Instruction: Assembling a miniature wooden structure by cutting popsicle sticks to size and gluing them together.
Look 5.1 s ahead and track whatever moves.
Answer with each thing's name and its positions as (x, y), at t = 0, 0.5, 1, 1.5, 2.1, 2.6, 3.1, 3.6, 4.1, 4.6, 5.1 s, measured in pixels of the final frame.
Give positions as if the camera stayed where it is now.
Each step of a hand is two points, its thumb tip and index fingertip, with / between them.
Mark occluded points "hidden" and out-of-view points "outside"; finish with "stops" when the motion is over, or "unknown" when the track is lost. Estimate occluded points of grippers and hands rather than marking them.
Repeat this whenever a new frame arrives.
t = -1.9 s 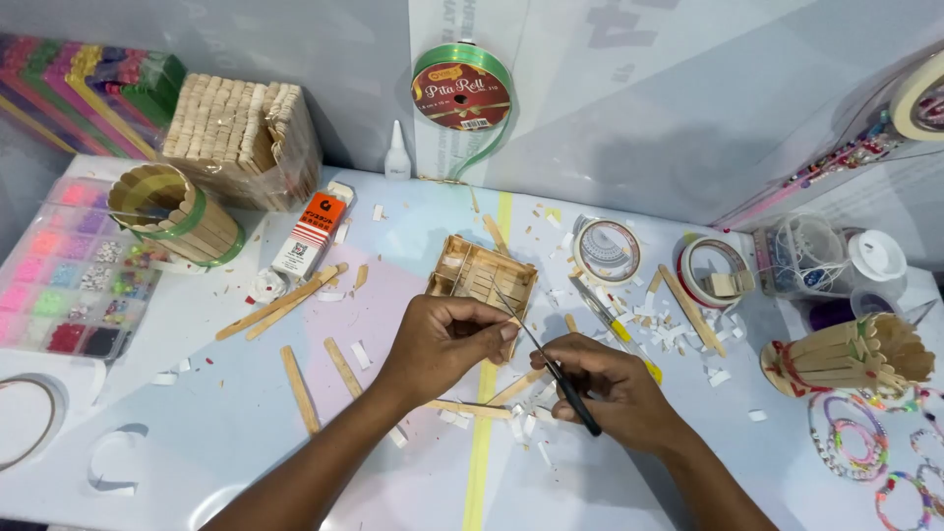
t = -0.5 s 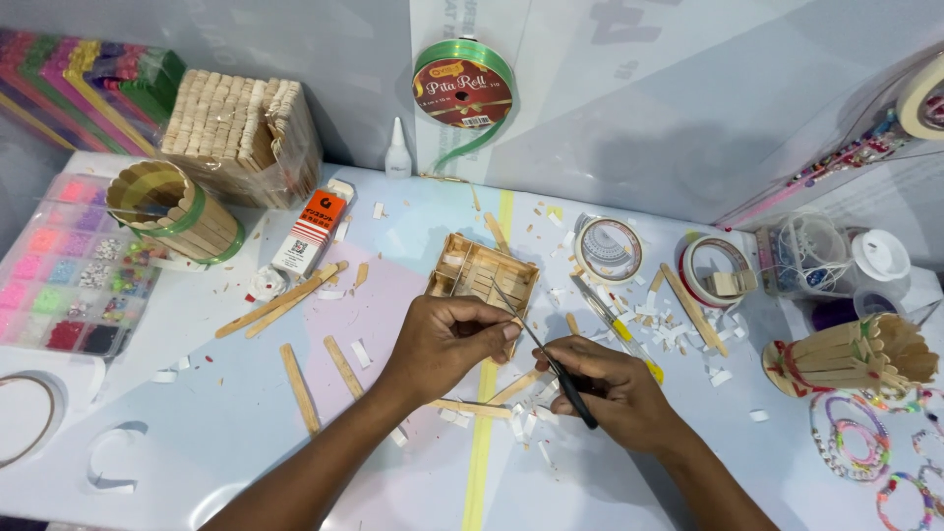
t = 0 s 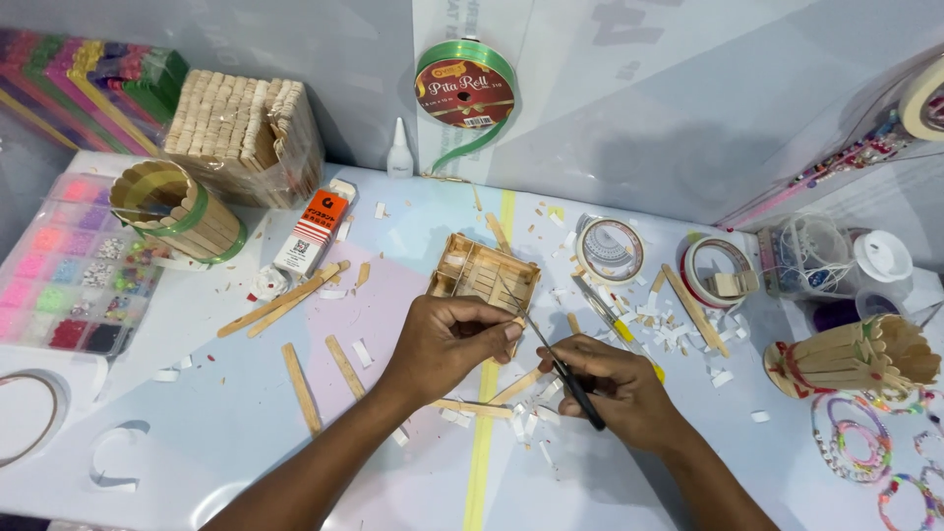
black-handled scissors: (552, 355) (550, 358) (546, 357) (549, 359) (546, 356) (546, 356) (576, 320) (584, 328) (585, 333) (586, 341) (586, 341)
trimmed popsicle stick piece: (515, 333) (514, 335) (514, 334) (513, 335) (514, 333) (514, 333) (512, 331) (506, 344) (496, 309) (486, 287) (487, 289)
left hand: (518, 331)/(521, 330) (519, 332)/(521, 329) (520, 333)/(521, 336) (518, 332)/(520, 334) (519, 331)/(522, 331) (520, 332)/(521, 335) (513, 331)/(520, 317) (505, 311)/(507, 297) (486, 279)/(479, 275) (450, 299)/(438, 230) (454, 302)/(445, 238)
right hand: (557, 407)/(547, 346) (554, 409)/(545, 346) (549, 409)/(540, 349) (552, 410)/(542, 347) (550, 408)/(538, 346) (551, 410)/(540, 348) (574, 352)/(584, 321) (603, 367)/(599, 354) (515, 335)/(501, 322) (524, 300)/(514, 299) (521, 304)/(516, 307)

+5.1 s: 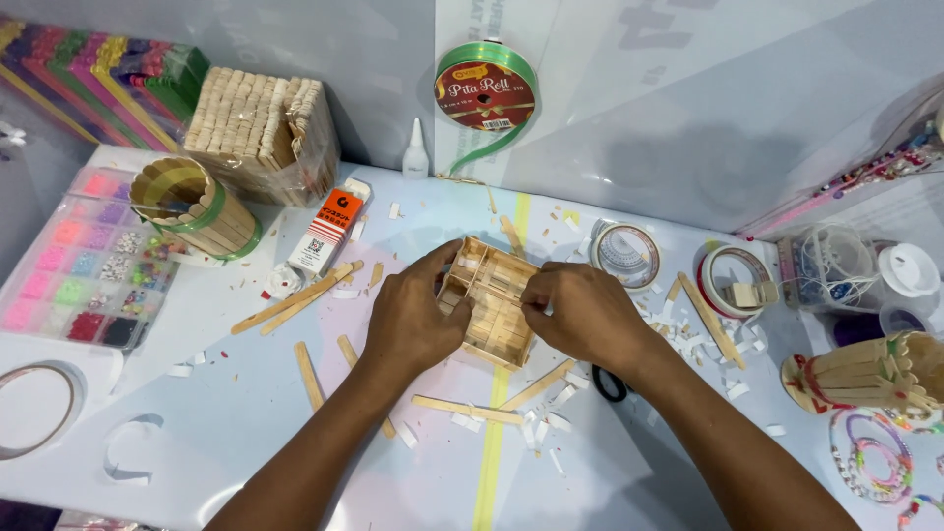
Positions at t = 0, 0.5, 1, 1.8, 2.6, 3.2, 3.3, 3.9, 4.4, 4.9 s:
left hand: (468, 308)/(460, 243) (468, 309)/(462, 247) (470, 295)/(480, 277) (474, 289)/(478, 259) (480, 306)/(474, 226) (518, 344)/(486, 239) stops
right hand: (535, 310)/(529, 314) (533, 309)/(529, 313) (548, 298)/(531, 299) (535, 313)/(525, 309) (522, 313)/(525, 316) (514, 310)/(518, 320) (513, 309)/(517, 318) (510, 308)/(512, 312) (498, 301)/(503, 298) (499, 306)/(503, 307)

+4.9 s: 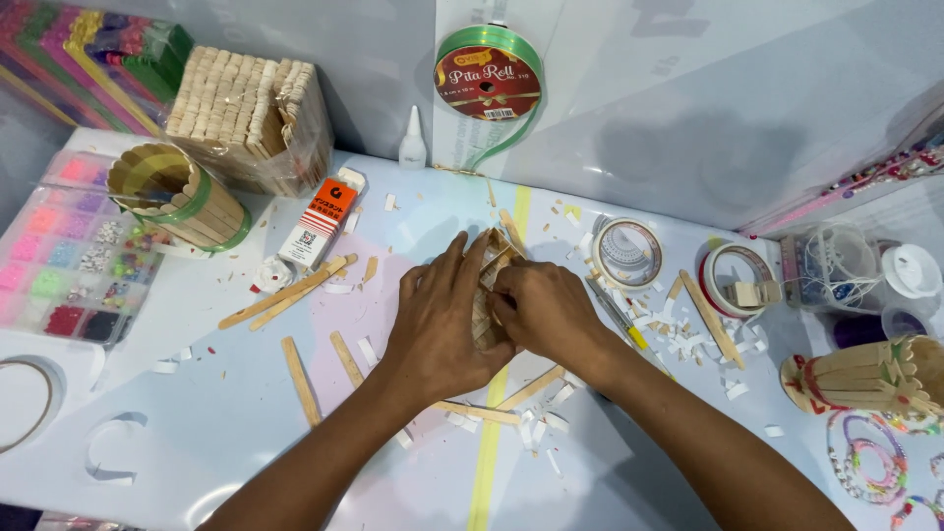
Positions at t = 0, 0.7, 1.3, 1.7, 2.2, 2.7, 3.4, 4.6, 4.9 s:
popsicle-stick tray with dividers: (485, 294) (490, 295) (492, 293) (494, 294) (487, 298) (508, 277) (541, 238) (528, 238) (534, 260)
trimmed popsicle stick piece: (490, 289) (494, 296) (494, 297) (493, 297) (493, 298) (527, 291) (535, 259) (531, 255) hidden
left hand: (513, 349)/(486, 238) (517, 346)/(485, 237) (518, 348)/(485, 237) (518, 350)/(486, 236) (447, 298)/(435, 233) (502, 313)/(462, 222) (511, 317)/(501, 257) (499, 296)/(494, 263) (532, 336)/(498, 256)
right hand: (498, 302)/(501, 304) (525, 315)/(519, 320) (517, 321)/(517, 330) (518, 321)/(523, 335) (539, 279)/(539, 258) (564, 262)/(566, 254) (574, 295)/(588, 291) (534, 274)/(535, 273) (538, 256)/(537, 271)

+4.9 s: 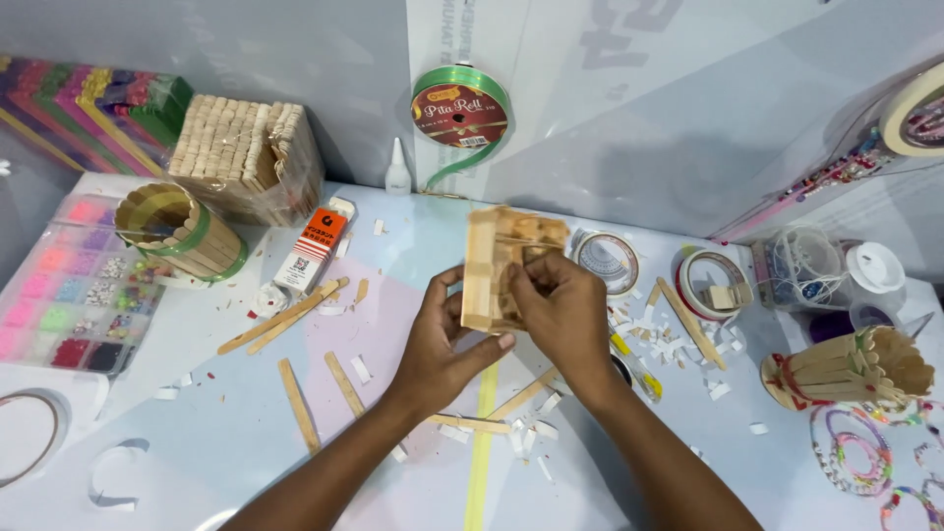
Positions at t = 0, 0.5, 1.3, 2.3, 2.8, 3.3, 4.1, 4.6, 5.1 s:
popsicle-stick tray with dividers: (512, 271) (478, 320) (479, 323) (489, 339) (485, 340) (481, 341) (479, 336) (470, 313) (470, 313)
trimmed popsicle stick piece: hidden hidden hidden (502, 330) (492, 332) (479, 328) (525, 327) (492, 320) (504, 300)
left hand: (513, 341)/(478, 270) (468, 304)/(450, 270) (474, 315)/(458, 288) (472, 339)/(482, 310) (472, 373)/(483, 289) (475, 388)/(483, 290) (468, 403)/(484, 293) (478, 318)/(482, 334) (465, 312)/(462, 307)
right hand: (516, 268)/(517, 282) (489, 319)/(485, 312) (487, 318)/(481, 313) (552, 356)/(538, 325) (521, 341)/(513, 332) (502, 332)/(511, 345) (520, 319)/(515, 321) (506, 323)/(500, 328) (551, 299)/(541, 302)

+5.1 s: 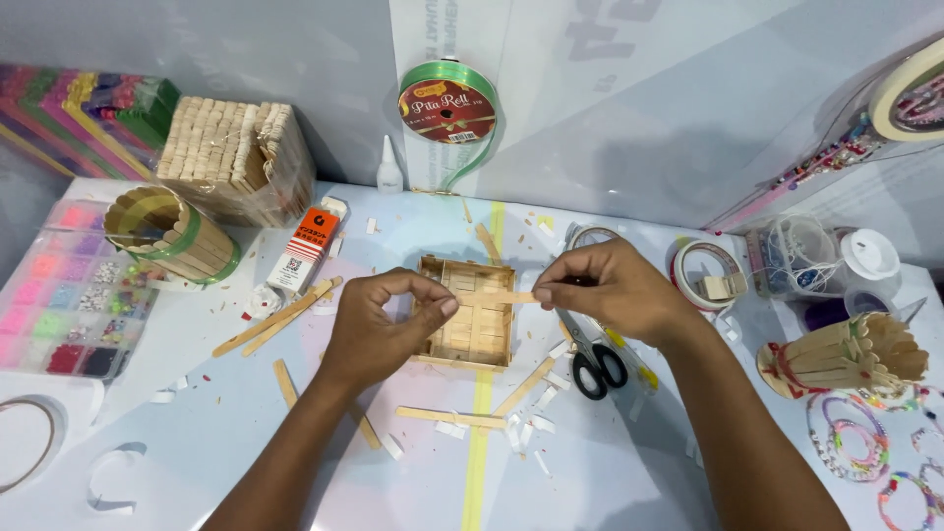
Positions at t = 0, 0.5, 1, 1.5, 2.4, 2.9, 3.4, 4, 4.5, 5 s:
black-handled scissors: (581, 341) (581, 341) (581, 341) (580, 344) (517, 380) (521, 380) (522, 377) (526, 378) (526, 378) (557, 345)
trimmed popsicle stick piece: (496, 296) (502, 302) (472, 330) (479, 310) (476, 316) (500, 340) stops
left hand: (456, 309)/(453, 305) (462, 311)/(466, 306) (480, 308)/(482, 302) (472, 312)/(477, 312) (474, 317)/(479, 323) (502, 340)/(506, 342) (504, 342)/(508, 344) (504, 342)/(509, 346) (504, 344)/(509, 347) (502, 338)/(509, 335)
right hand: (543, 295)/(532, 297) (547, 305)/(537, 303) (500, 364)/(490, 353) (586, 373)/(586, 347) (526, 417)/(516, 377) (528, 425)/(520, 367) (523, 424)/(512, 371) (519, 423)/(511, 381) (516, 424)/(510, 380) (541, 389)/(553, 331)

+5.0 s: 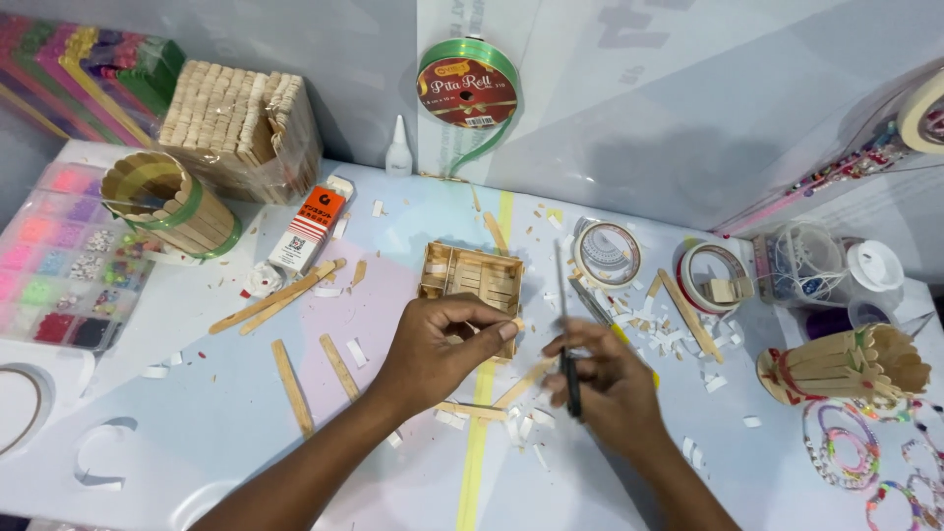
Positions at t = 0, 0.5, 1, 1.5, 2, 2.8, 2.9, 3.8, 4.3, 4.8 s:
black-handled scissors: (566, 339) (587, 335) (586, 377) stops
trimmed popsicle stick piece: (512, 335) (490, 336) (510, 313) (481, 287) (474, 290) stops
left hand: (513, 329)/(519, 327) (500, 311)/(508, 283) (483, 285)/(482, 275) (428, 263)/(443, 243) (432, 293)/(438, 250) (433, 293)/(436, 252) (435, 287)/(437, 251) (445, 286)/(440, 249) stops
right hand: (545, 382)/(560, 325) (581, 368)/(600, 359) (550, 327)/(543, 310) (521, 295)/(507, 291) (511, 298)/(505, 300) (511, 301)/(508, 302) (511, 301)/(508, 302) (511, 300)/(508, 301) (494, 301)/(489, 300) (492, 299)/(487, 299)

